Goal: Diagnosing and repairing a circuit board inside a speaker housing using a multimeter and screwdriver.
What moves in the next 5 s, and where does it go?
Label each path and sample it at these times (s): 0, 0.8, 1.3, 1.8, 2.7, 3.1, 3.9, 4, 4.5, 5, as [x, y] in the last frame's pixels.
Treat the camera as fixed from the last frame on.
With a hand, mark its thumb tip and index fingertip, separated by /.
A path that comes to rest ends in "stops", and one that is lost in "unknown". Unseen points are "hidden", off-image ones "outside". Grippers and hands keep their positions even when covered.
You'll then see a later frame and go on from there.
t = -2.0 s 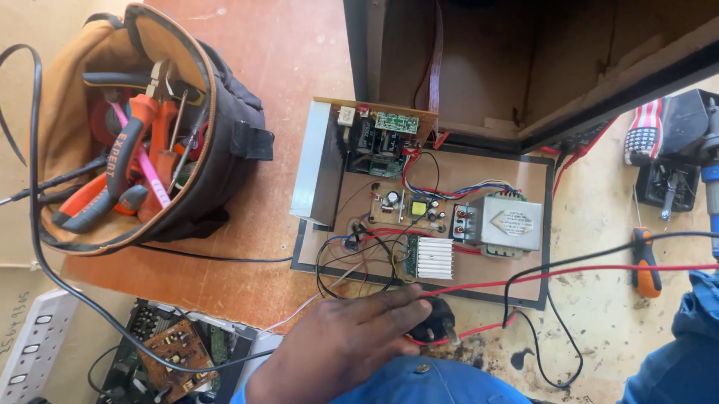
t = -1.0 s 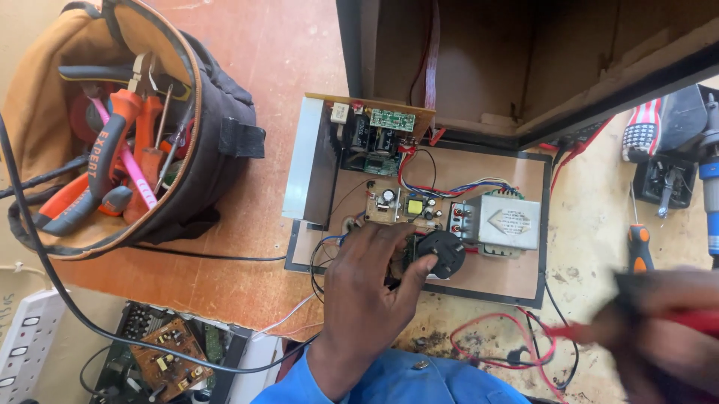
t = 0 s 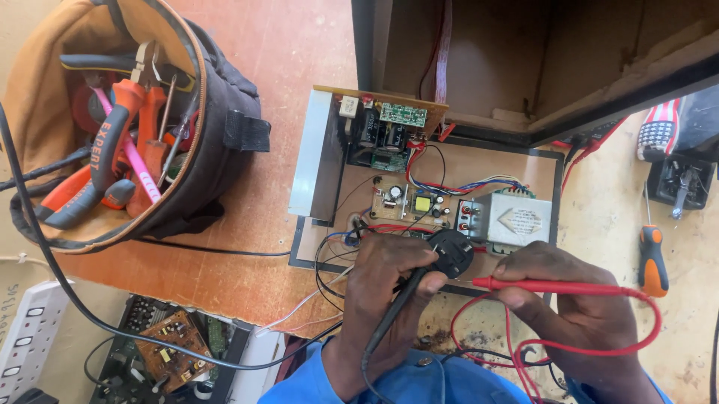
black three-pin mains plug: [449, 252] [450, 251] [448, 252] [449, 250] [462, 253] [463, 256] [466, 257] [465, 255] [469, 250] [468, 258]
red multimeter probe: [545, 286] [528, 286] [529, 290] [530, 286] [528, 291] [510, 284] [537, 291] [531, 290] [497, 281] [537, 294]
black multimeter probe: [399, 303] [378, 275] [378, 282] [375, 279] [429, 294] [448, 289] [455, 291] [454, 289] [462, 292] [460, 296]
left hand: [432, 278]/[428, 260] [430, 264]/[424, 248] [430, 267]/[424, 253] [429, 272]/[426, 262] [448, 269]/[460, 245] [439, 264]/[463, 241] [429, 270]/[464, 245] [427, 274]/[463, 247] [447, 274]/[466, 247] [435, 272]/[466, 247]
right hand: [504, 295]/[498, 275] [493, 290]/[487, 270] [495, 295]/[489, 274] [498, 295]/[492, 273] [495, 285]/[497, 263] [480, 276]/[478, 263] [517, 283]/[498, 265] [509, 284]/[497, 264] [472, 289]/[475, 266] [517, 279]/[505, 266]

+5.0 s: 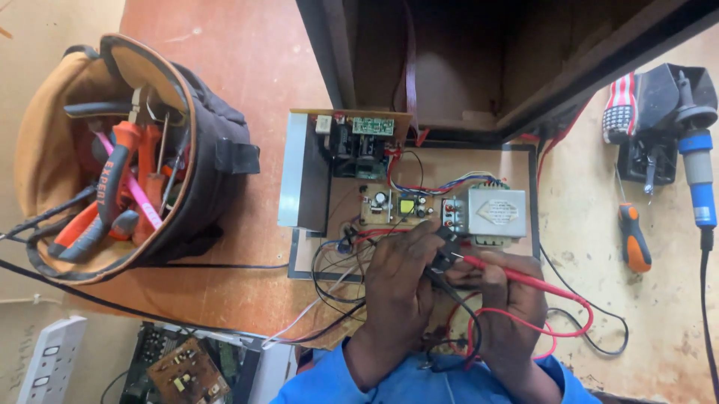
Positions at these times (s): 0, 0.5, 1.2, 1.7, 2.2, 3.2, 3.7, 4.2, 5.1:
red multimeter probe: [515, 276] [510, 263] [494, 276] [509, 273] [480, 271] [512, 273] [513, 281] [510, 275] [514, 275]
black multimeter probe: [443, 285] [440, 281] [442, 281] [437, 283] [439, 279] [428, 277] [438, 279] [436, 278] [448, 281]
left hand: [418, 266]/[442, 240] [413, 266]/[439, 238] [426, 259]/[439, 237] [419, 264]/[437, 236] [431, 254]/[436, 235] [421, 251]/[434, 233] [421, 254]/[436, 239] [425, 253]/[433, 239] [436, 251]/[439, 239]
right hand: [494, 264]/[484, 254] [499, 264]/[485, 252] [459, 275]/[462, 251] [490, 267]/[481, 252] [457, 264]/[462, 251] [495, 269]/[486, 255] [492, 271]/[489, 258] [471, 263]/[462, 251] [475, 263]/[472, 266]

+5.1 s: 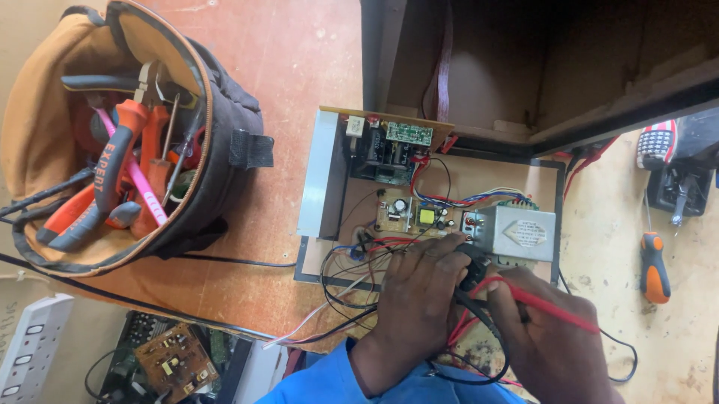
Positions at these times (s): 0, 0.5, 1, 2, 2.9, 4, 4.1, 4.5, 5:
red multimeter probe: [539, 304] [531, 314] [533, 301] [527, 310] [606, 226] [540, 308] [541, 307] [540, 310] [547, 299]
black multimeter probe: [473, 307] [469, 309] [466, 309] [463, 308] [454, 310] [434, 303] [432, 306] [423, 304] [424, 260]
left hand: [462, 274]/[465, 261] [455, 273]/[469, 260] [465, 281]/[465, 263] [462, 285]/[467, 246] [453, 277]/[462, 235] [474, 292]/[468, 275] [475, 294]/[466, 276] [467, 289]/[460, 277] [455, 261]/[452, 245]
right hand: [499, 287]/[493, 288] [505, 287]/[479, 298] [512, 286]/[478, 287] [481, 276]/[479, 271] [558, 201]/[562, 196] [517, 291]/[507, 264] [517, 289]/[507, 262] [511, 293]/[503, 264] [512, 290]/[502, 267]

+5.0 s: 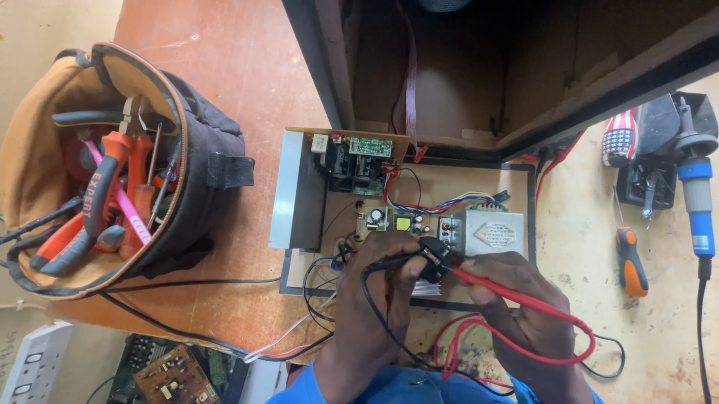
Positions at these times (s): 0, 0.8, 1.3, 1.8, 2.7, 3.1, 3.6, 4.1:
black three-pin mains plug: [434, 258] [440, 254] [441, 255] [440, 255] [438, 256] [437, 256] [435, 257] [454, 255]
red multimeter probe: [511, 295] [500, 295] [501, 295] [502, 295] [501, 294] [500, 295] [565, 296] [578, 234]
black multimeter probe: [389, 263] [395, 261] [396, 261] [394, 262] [393, 262] [386, 272] [357, 285] [416, 289]
left hand: [415, 261]/[416, 247] [420, 259]/[419, 245] [421, 259]/[420, 247] [422, 260]/[420, 250] [420, 260]/[418, 252] [414, 268]/[412, 252] [393, 273]/[387, 259] [449, 270]/[453, 252]
right hand: [478, 288]/[469, 267] [467, 287]/[462, 262] [471, 287]/[464, 263] [471, 286]/[465, 262] [467, 286]/[463, 262] [469, 287]/[463, 263] [541, 285]/[535, 261] [552, 213]/[542, 205]

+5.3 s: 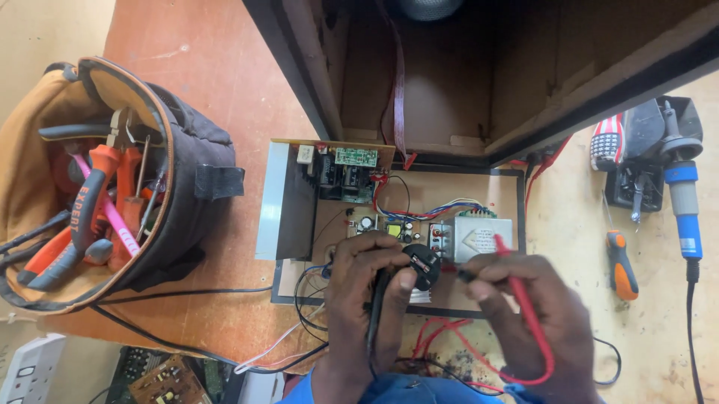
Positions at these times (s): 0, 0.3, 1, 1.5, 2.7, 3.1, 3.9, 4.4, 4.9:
black three-pin mains plug: [421, 266] [420, 270] [419, 263] [422, 261] [424, 258] [423, 261] [413, 266] [421, 285] [423, 300]
red multimeter probe: [519, 292] [479, 293] [474, 286] [474, 285] [469, 271] [474, 265] [464, 265] [472, 285] [470, 295]
black multimeter probe: [377, 301] [379, 298] [394, 303] [404, 305] [399, 309] [397, 311] [379, 323] [383, 364] [377, 380]
small black fuse cover: [465, 275] [438, 278] hidden hidden hidden hidden hidden hidden hidden
left hand: [404, 274]/[406, 259] [401, 270]/[403, 261] [411, 273]/[411, 257] [417, 266]/[418, 258] [416, 271]/[420, 260] [417, 271]/[419, 259] [399, 279]/[408, 259] [404, 302]/[413, 288] [419, 320]/[424, 301]
right hand: [480, 286]/[485, 271] [447, 279]/[453, 274] [439, 271]/[453, 271] [437, 269]/[448, 266] [437, 270]/[457, 273] [432, 267]/[462, 270] [421, 265]/[450, 277] [430, 292]/[450, 280] [427, 305]/[456, 302]

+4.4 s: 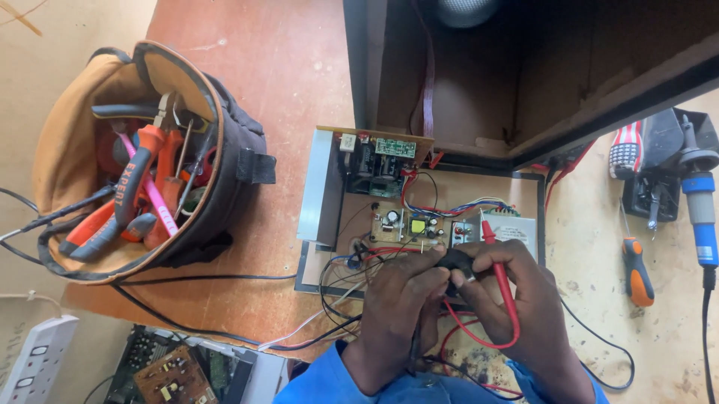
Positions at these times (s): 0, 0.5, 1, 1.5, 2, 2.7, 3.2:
black three-pin mains plug: [456, 267] [457, 281] [436, 290] [382, 275] [380, 266] [376, 257] [374, 251]
red multimeter probe: [500, 273] [499, 282] [481, 294] [485, 274] [522, 256] [445, 288] [451, 315]
black multimeter probe: [416, 342] [407, 359] [389, 354] [346, 320] [346, 310] [404, 331] [423, 348]
left hand: [437, 284]/[446, 271] [449, 303]/[455, 286] [427, 307]/[434, 294] [357, 276]/[369, 269] [354, 267]/[371, 261] [435, 283]/[449, 227] [452, 310]/[482, 264]
right hand: [458, 279]/[478, 268] [455, 291]/[484, 289] [441, 293]/[462, 303] [466, 265]/[442, 271] [489, 237]/[485, 220] [438, 277]/[437, 251] [451, 290]/[460, 299]

